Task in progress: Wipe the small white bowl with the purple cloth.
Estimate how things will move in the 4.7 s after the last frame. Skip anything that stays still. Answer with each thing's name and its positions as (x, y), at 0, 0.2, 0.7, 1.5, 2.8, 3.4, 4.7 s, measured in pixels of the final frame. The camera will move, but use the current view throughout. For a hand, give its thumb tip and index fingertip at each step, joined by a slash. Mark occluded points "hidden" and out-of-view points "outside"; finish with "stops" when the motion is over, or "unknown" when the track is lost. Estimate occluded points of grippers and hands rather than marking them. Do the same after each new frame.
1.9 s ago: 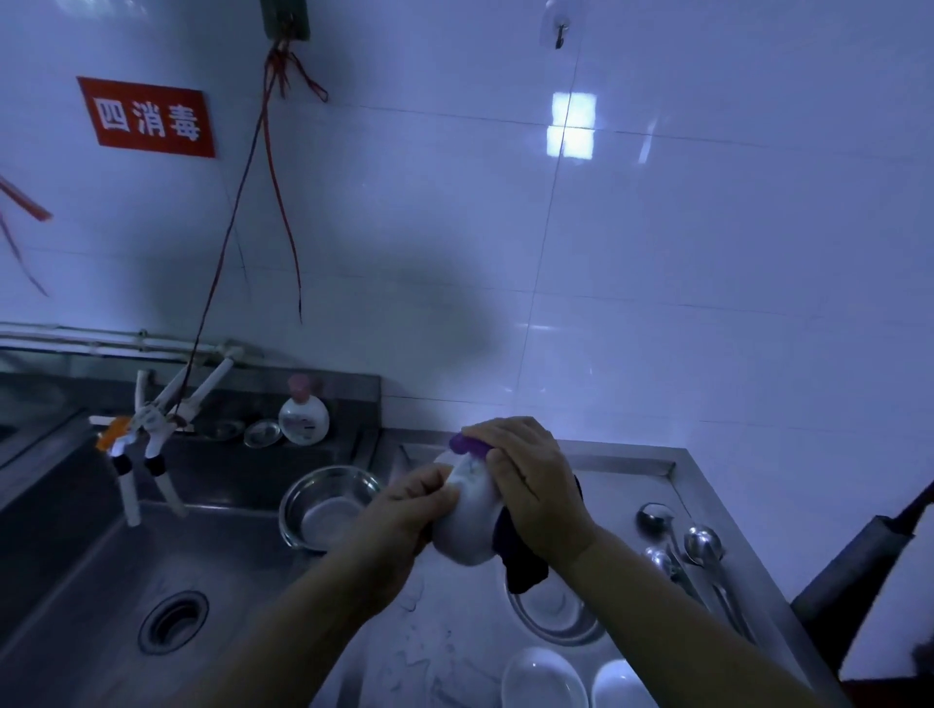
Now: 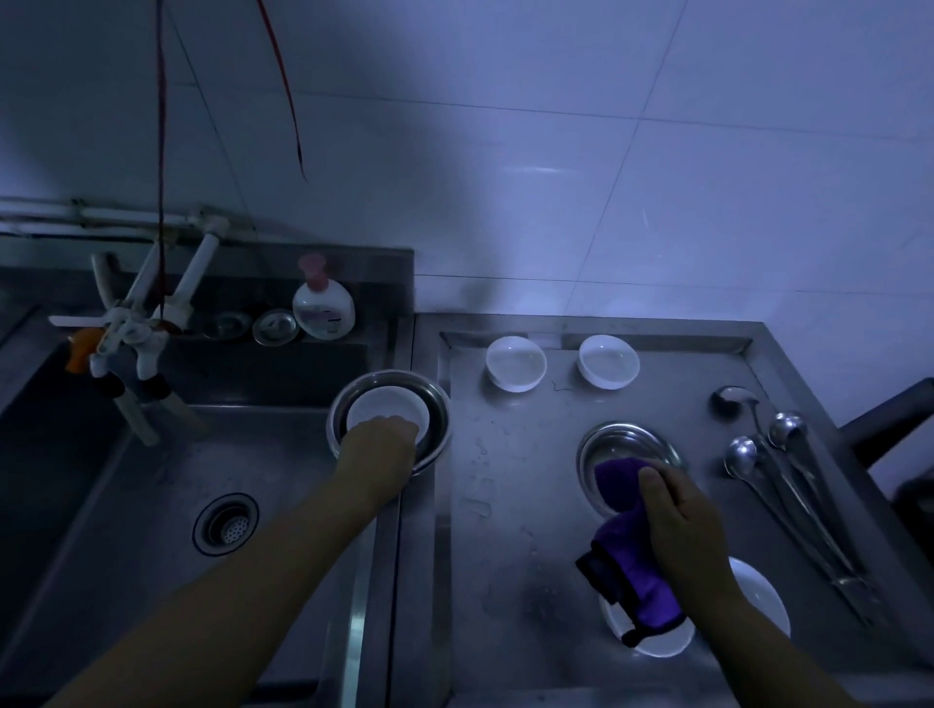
purple cloth: (630, 552) (693, 557) (821, 598) (769, 590) (770, 468) (808, 524) (863, 577)
small white bowl: (649, 625) (649, 625) (660, 603) (691, 548) (844, 536) (851, 515) outside
left hand: (399, 439)/(404, 438) (498, 497)/(500, 484) (633, 609)/(605, 598) (636, 553)/(624, 529) (724, 435)/(778, 435) (759, 409)/(763, 431) (912, 467)/(923, 421)
right hand: (645, 473)/(627, 475) (718, 474)/(696, 477) (828, 518)/(810, 515) (749, 506)/(737, 509) (754, 519)/(724, 498) (775, 631)/(755, 530) (791, 610)/(828, 533)

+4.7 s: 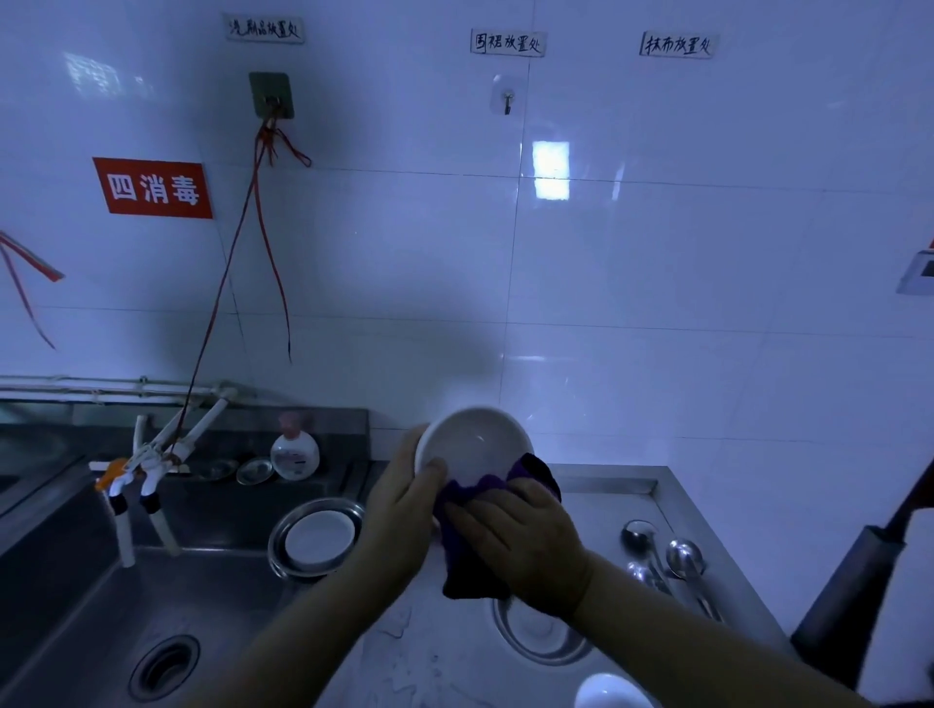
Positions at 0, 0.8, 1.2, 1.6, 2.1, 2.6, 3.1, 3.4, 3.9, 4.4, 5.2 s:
purple cloth: (474, 533) (487, 508) (479, 532) (493, 475) (496, 467) (473, 476) (489, 578) (529, 598) (527, 496) (512, 429) (511, 495)
small white bowl: (473, 460) (470, 459) (470, 439) (457, 480) (449, 488) (439, 538) (451, 498) (465, 503) (486, 478) (496, 480) (482, 438)
left hand: (443, 453)/(453, 436) (440, 448)/(453, 417) (457, 447)/(446, 410) (434, 458)/(456, 427) (433, 461)/(462, 439) (431, 497)/(462, 486) (442, 460)/(457, 456) (442, 518)/(472, 490) (476, 498)/(481, 490) (484, 478)/(503, 459) (456, 442)/(474, 434)
right hand: (440, 555)/(449, 505) (458, 523)/(453, 493) (451, 497)/(453, 474) (495, 533)/(459, 503) (474, 535)/(419, 492) (474, 521)/(435, 505) (456, 570)/(448, 545) (481, 532)/(459, 507) (518, 443)/(516, 412) (509, 449)/(493, 422) (529, 436)/(531, 407)

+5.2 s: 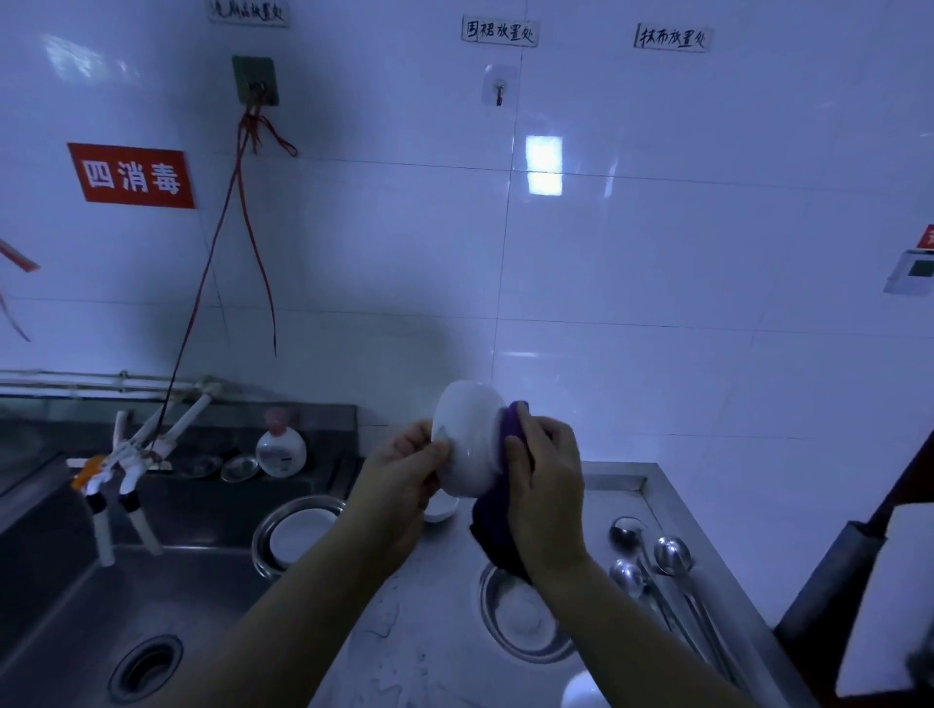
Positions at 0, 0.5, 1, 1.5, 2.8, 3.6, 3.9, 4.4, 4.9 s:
purple cloth: (499, 496) (526, 506) (484, 451) (515, 446) (428, 599) (422, 649) (426, 649) (456, 587) (517, 542)
small white bowl: (470, 438) (467, 445) (468, 442) (467, 433) (383, 576) (302, 521) (301, 528) stops
left hand: (442, 442)/(461, 434) (436, 436)/(459, 427) (474, 450)/(486, 436) (450, 435)/(472, 420) (351, 549)/(369, 548) (290, 533)/(299, 533) (267, 563)/(280, 562) (384, 513)/(391, 502) (431, 499)/(423, 510)
right hand: (518, 435)/(520, 406) (511, 461)/(509, 433) (487, 432)/(485, 397) (497, 456)/(496, 419) (402, 508)/(386, 514) (442, 589)/(420, 579) (448, 586)/(425, 576) (473, 535)/(454, 527) (528, 510)/(513, 502)

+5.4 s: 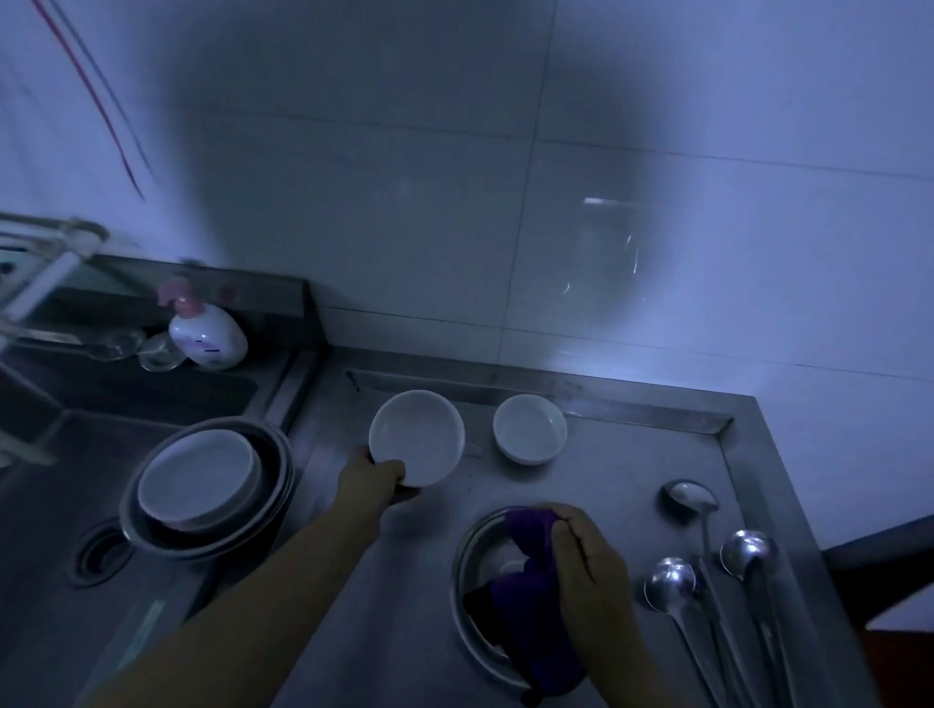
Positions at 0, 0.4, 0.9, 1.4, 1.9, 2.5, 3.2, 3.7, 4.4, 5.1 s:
purple cloth: (528, 606) (443, 671) outside outside outside outside outside outside outside outside
small white bowl: (417, 438) (388, 521) outside outside outside hidden hidden hidden hidden hidden
left hand: (398, 474)/(389, 456) (345, 559)/(317, 517) outside/(74, 681) outside outside unknown
right hand: (552, 520)/(526, 508) (493, 545)/(474, 503) outside outside outside outside unknown

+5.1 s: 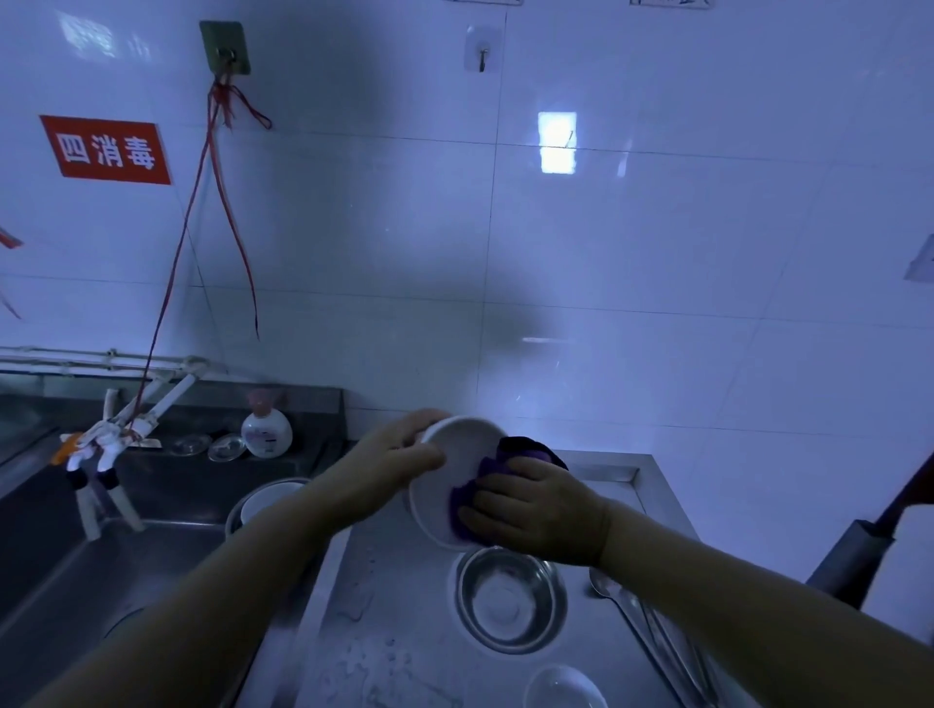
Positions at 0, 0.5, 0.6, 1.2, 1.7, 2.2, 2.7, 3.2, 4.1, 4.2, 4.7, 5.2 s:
purple cloth: (493, 482) (483, 499) (486, 488) (496, 544) (486, 541) (493, 517) (528, 542) (512, 508) (510, 427) (521, 490) (519, 502) (523, 483)
small white bowl: (458, 479) (468, 448) (458, 468) (455, 468) (457, 469) (445, 491) (474, 476) (481, 459) (484, 460) (484, 456) (466, 428) (480, 442)
left hand: (443, 453)/(469, 429) (438, 439)/(456, 407) (441, 443)/(467, 416) (433, 442)/(448, 420) (449, 436)/(464, 422) (444, 445)/(466, 440) (442, 525)/(451, 519) (469, 480)/(483, 473) (477, 460)/(500, 437) (470, 460)/(493, 440) (429, 420)/(454, 403) (467, 433)/(489, 420)
right hand: (475, 502)/(467, 500) (446, 510)/(440, 485) (460, 509)/(450, 498) (462, 528)/(452, 502) (443, 477)/(436, 469) (460, 547)/(459, 529) (492, 541)/(477, 510) (498, 465)/(508, 411) (499, 432)/(484, 408) (516, 408)/(493, 387) (504, 452)/(491, 421) (509, 408)/(499, 382)

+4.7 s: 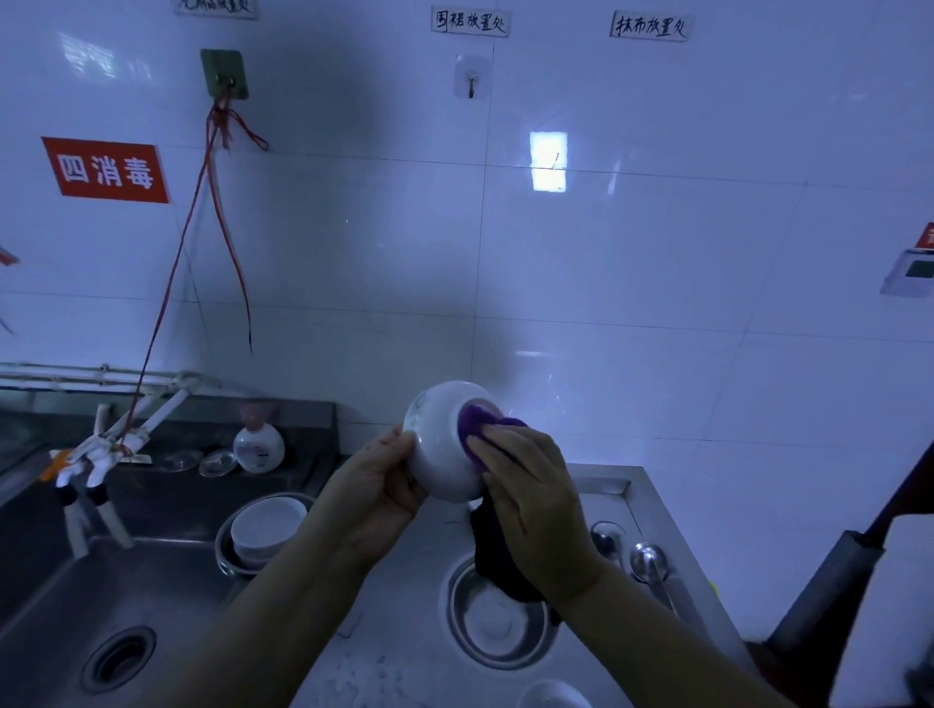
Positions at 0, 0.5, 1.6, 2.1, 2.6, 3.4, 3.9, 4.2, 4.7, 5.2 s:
purple cloth: (504, 511) (507, 493) (513, 529) (534, 531) (438, 553) (368, 628) (410, 625) (435, 624) (475, 621) (648, 696)
small white bowl: (452, 439) (465, 452) (485, 439) (475, 467) (408, 481) (269, 472) (268, 489) (267, 498) (266, 513) (266, 513)
left hand: (416, 432)/(441, 415) (453, 444)/(475, 431) (451, 445)/(475, 429) (440, 465)/(465, 449) (362, 471)/(387, 459) (263, 471)/(256, 494) unknown
right hand: (489, 462)/(477, 432) (493, 419)/(484, 394) (552, 449)/(545, 409) (526, 423)/(507, 395) (450, 436)/(423, 420) (377, 536)/(372, 516) unknown

